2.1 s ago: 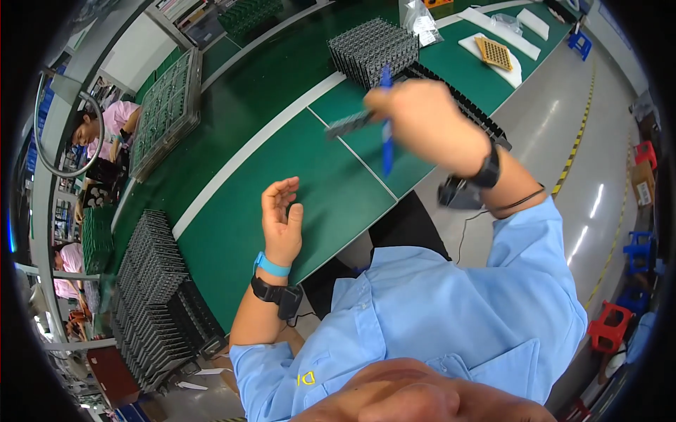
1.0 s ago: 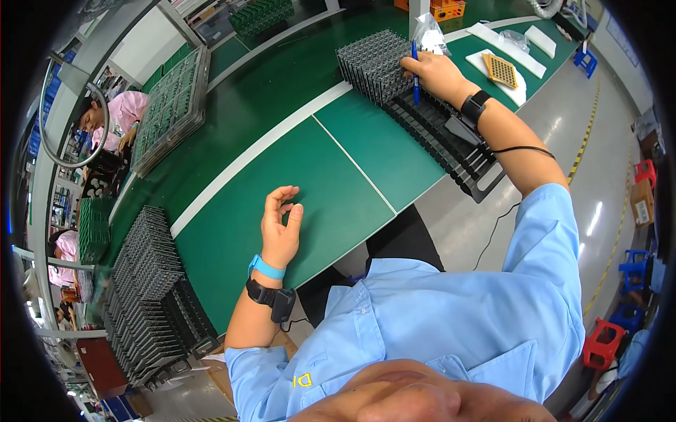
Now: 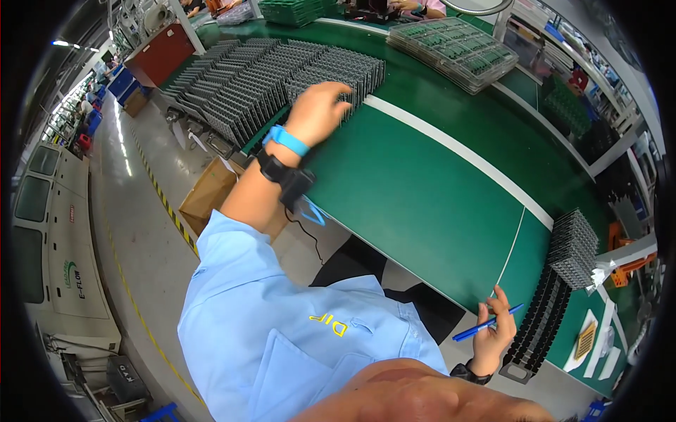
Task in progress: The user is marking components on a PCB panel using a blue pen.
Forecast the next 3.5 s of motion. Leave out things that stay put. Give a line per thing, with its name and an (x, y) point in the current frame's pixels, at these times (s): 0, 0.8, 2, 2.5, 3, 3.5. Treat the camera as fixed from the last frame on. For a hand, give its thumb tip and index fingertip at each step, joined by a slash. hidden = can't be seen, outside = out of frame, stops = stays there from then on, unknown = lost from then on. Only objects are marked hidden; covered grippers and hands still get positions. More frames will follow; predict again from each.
blue pen: (488, 323) (462, 280) (473, 308) (484, 274) (478, 274) (476, 275)
black PCB panel: hidden (418, 194) (450, 239) (452, 263) (452, 271) (452, 272)
left hand: (347, 107)/(348, 93) (409, 183)/(408, 169) (458, 214)/(464, 215) (456, 252)/(473, 232) (457, 254)/(467, 245) (456, 254)/(468, 246)
right hand: (484, 306)/(491, 302) (453, 260)/(461, 257) (457, 297)/(467, 278) (477, 249)/(482, 248) (467, 243)/(474, 256) (468, 243)/(473, 257)

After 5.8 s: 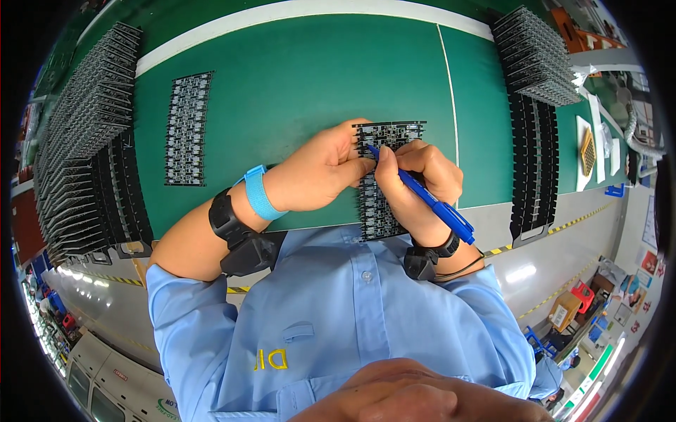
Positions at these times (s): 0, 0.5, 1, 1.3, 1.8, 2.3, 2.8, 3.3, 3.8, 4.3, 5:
blue pen: (420, 192) (425, 201) (420, 201) (418, 201) (427, 207) (422, 209) (418, 208) (427, 209) (418, 217) (416, 217) (423, 220)
left hand: (371, 163)/(389, 128) (370, 167)/(391, 127) (369, 170)/(388, 133) (369, 171)/(389, 134) (377, 168)/(400, 123) (363, 171)/(395, 126) (359, 171)/(394, 127) (361, 172)/(394, 127) (363, 175)/(402, 123) (362, 175)/(401, 124) (365, 163)/(392, 118)
right hand: (379, 150)/(400, 167) (383, 159)/(406, 181) (378, 161)/(402, 182) (377, 160)/(401, 182) (389, 167)/(412, 186) (383, 171)/(404, 189) (379, 171)/(402, 188) (388, 171)/(411, 189) (377, 181)/(400, 200) (376, 180)/(399, 198) (386, 183)/(407, 199)

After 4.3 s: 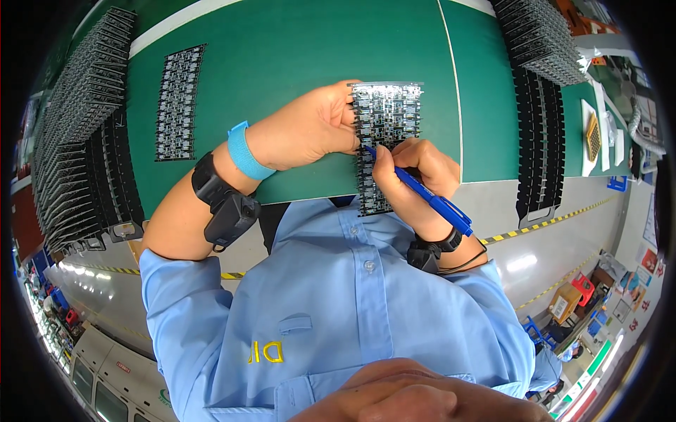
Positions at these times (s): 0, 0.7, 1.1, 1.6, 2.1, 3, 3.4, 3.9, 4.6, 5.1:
blue pen: (418, 189) (426, 192) (421, 191) (422, 190) (424, 199) (423, 196) (427, 202) (419, 200) (427, 198) (421, 211)
black PCB panel: (387, 147) (388, 138) (388, 138) (388, 137) (386, 134) (387, 133) (381, 122) stops
left hand: (360, 143)/(401, 91) (363, 131)/(391, 86) (361, 130)/(388, 88) (363, 130)/(389, 88) (361, 125)/(386, 85) (359, 125)/(386, 84) (354, 115)/(378, 72) stops
right hand: (375, 148)/(400, 169) (386, 153)/(408, 169) (383, 153)/(405, 168) (383, 153)/(405, 169) (384, 161)/(406, 177) (383, 161)/(406, 178) (386, 166)/(410, 181) (380, 163)/(401, 179) (387, 163)/(410, 180) (381, 174)/(404, 190)

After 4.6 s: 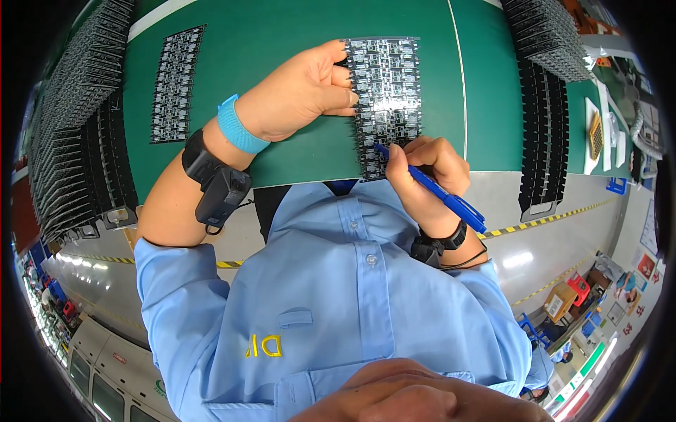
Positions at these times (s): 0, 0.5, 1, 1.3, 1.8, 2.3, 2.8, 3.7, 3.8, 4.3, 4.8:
blue pen: (430, 185) (423, 198) (420, 196) (420, 196) (425, 204) (422, 204) (421, 205) (457, 205) stops
left hand: (358, 95)/(384, 56) (359, 94)/(384, 54) (358, 95)/(383, 55) (355, 94)/(379, 58) (359, 92)/(379, 57) (359, 91)/(379, 56) (360, 92)/(379, 56) (347, 89)/(357, 59) stops
right hand: (390, 148)/(412, 165) (383, 159)/(406, 175) (380, 159)/(405, 177) (381, 158)/(405, 175) (386, 167)/(412, 187) (382, 169)/(407, 186) (379, 171)/(406, 186) (423, 167)/(441, 185) (423, 167)/(440, 185) unknown

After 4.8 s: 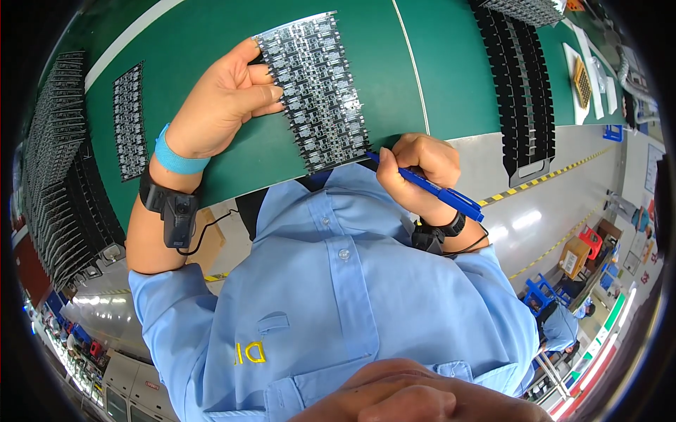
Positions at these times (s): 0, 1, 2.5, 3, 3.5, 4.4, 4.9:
blue pen: (425, 185) hidden (423, 161) (431, 152) (424, 150) (430, 151) (421, 145)
left hand: (279, 87)/(288, 54) (280, 86)/(290, 52) (280, 89)/(289, 56) (282, 89)/(300, 47) (282, 88)/(297, 43) (284, 91)/(298, 46) (281, 94)/(296, 49)

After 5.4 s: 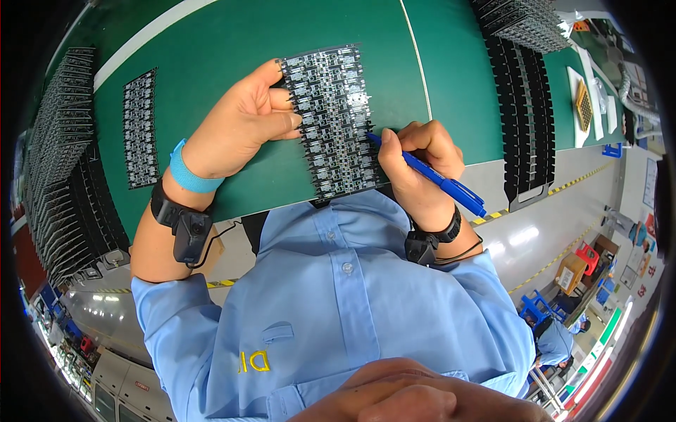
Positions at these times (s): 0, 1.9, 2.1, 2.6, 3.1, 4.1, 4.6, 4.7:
blue pen: (427, 173) (441, 169) (436, 169) (431, 165) (429, 163) (436, 168) stops
black PCB panel: (333, 123) (336, 136) (335, 138) (337, 138) (338, 138) (340, 148) stops
left hand: (297, 116)/(314, 70) (301, 133)/(325, 77) (302, 135)/(327, 80) (304, 132)/(328, 78) (305, 133)/(328, 74) (305, 145)/(336, 87) stops
right hand: (383, 133)/(405, 150) (395, 132)/(421, 150) (390, 130)/(415, 148) (385, 125)/(409, 142) (383, 124)/(408, 141) (391, 125)/(415, 144) unknown

